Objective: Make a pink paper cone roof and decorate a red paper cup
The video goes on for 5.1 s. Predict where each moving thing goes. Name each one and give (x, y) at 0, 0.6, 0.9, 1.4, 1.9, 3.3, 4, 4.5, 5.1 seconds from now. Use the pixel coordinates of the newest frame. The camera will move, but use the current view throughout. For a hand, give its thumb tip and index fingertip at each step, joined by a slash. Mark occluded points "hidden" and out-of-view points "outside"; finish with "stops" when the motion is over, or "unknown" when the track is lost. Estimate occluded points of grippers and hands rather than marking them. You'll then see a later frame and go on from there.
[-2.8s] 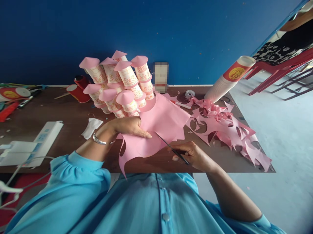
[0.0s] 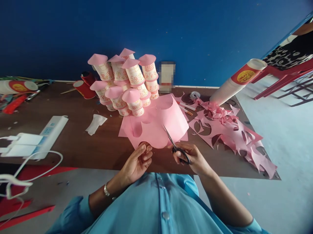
pink paper sheet with curved cutouts: (159, 125) (163, 128) (162, 129) (165, 130) (167, 130) (174, 129) (174, 131) (174, 131) hidden
left hand: (147, 146)/(144, 150) (155, 139)/(144, 155) (158, 142)/(146, 156) (158, 142)/(147, 155) (159, 142)/(143, 154) (157, 141)/(141, 150) (154, 138)/(138, 144) (154, 139)/(139, 144) unknown
right hand: (175, 151)/(170, 153) (170, 158)/(174, 160) (173, 157)/(169, 156) (173, 155)/(177, 160) (174, 156)/(181, 161) (177, 156)/(173, 160) (178, 156)/(169, 157) stops

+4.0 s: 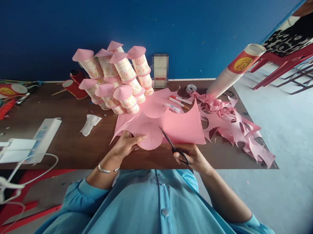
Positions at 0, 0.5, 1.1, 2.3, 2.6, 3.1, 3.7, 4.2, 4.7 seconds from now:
pink paper sheet with curved cutouts: (169, 127) (169, 127) hidden (166, 134) (164, 136) (164, 142) (163, 142) (164, 144) (164, 145)
pink paper circle: (150, 136) (149, 136) hidden (148, 137) (148, 137) (147, 139) (148, 139) (149, 142) (149, 143)

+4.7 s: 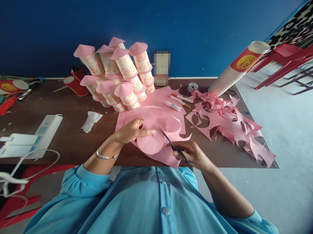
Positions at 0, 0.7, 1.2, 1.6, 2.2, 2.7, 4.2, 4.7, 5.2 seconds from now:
black-handled scissors: (173, 146) (174, 147) (173, 147) (174, 146) (174, 146) (173, 146) (171, 136) stops
pink paper sheet with curved cutouts: (164, 142) (165, 145) (164, 146) (163, 148) (163, 150) (162, 150) (160, 144) hidden hidden
pink paper circle: (150, 140) (149, 141) (148, 140) (148, 136) (148, 136) (148, 136) (146, 126) hidden hidden
left hand: (159, 134)/(136, 130) (158, 139)/(138, 133) (157, 136)/(135, 129) (155, 129)/(147, 132) (157, 131)/(154, 132) (156, 131)/(142, 133) (154, 120)/(149, 123) unknown
right hand: (169, 154)/(164, 150) (171, 155)/(167, 153) (172, 154)/(167, 153) (172, 152)/(167, 152) (170, 153)/(165, 151) (171, 153)/(166, 151) (167, 142)/(163, 140) stops

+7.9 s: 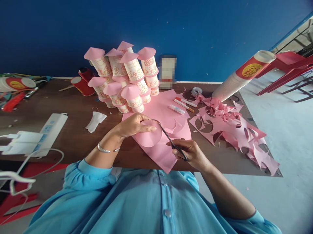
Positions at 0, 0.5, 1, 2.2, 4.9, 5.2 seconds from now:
black-handled scissors: (173, 144) (173, 144) (174, 145) (182, 135) (195, 104) (185, 105)
pink paper sheet with curved cutouts: (164, 150) (164, 150) (164, 149) (189, 140) stops
pink paper circle: (149, 133) (149, 133) (149, 133) (147, 123) hidden (170, 106)
left hand: (158, 129)/(145, 130) (159, 128)/(144, 129) (160, 128)/(140, 127) (153, 116)/(143, 121) unknown
right hand: (169, 151)/(164, 148) (168, 150)/(164, 147) (169, 152)/(165, 151) (176, 140)/(175, 134) (187, 109)/(186, 103) (174, 111)/(180, 104)

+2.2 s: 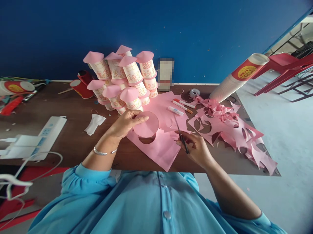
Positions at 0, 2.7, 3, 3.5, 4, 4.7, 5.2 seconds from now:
black-handled scissors: (181, 136) (193, 105) (183, 107) (183, 110) (181, 109) (177, 118) (177, 117)
pink paper circle: (146, 124) hidden (168, 108) (172, 111) (170, 112) (165, 119) (156, 106)
thin ring-shaped tape roll: hidden (153, 127) (151, 127) (149, 127) (131, 130) (113, 125) (113, 125)
right hand: (175, 141)/(174, 136) (185, 111)/(184, 104) (172, 112)/(178, 106) (175, 113)/(178, 110) (172, 114)/(176, 111) (168, 121)/(172, 116) (172, 121)/(168, 117)

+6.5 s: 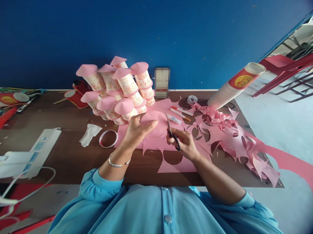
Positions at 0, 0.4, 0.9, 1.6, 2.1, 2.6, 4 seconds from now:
black-handled scissors: (171, 133) (171, 131) (170, 132) (170, 133) (169, 133) (169, 133) (175, 127)
pink paper circle: (154, 124) (154, 124) (153, 123) (150, 123) (149, 122) (147, 121) (152, 126)
left hand: (159, 122)/(157, 122) (158, 122)/(157, 121) (157, 120)/(155, 121) (156, 120)/(153, 118) (155, 118)/(153, 115) (154, 118)/(153, 112) (155, 123)/(153, 126)
right hand: (166, 137)/(170, 141) (166, 137)/(171, 142) (167, 138)/(164, 136) (165, 139)/(161, 135) (165, 139)/(161, 134) (165, 139)/(161, 135) (162, 137)/(167, 124)

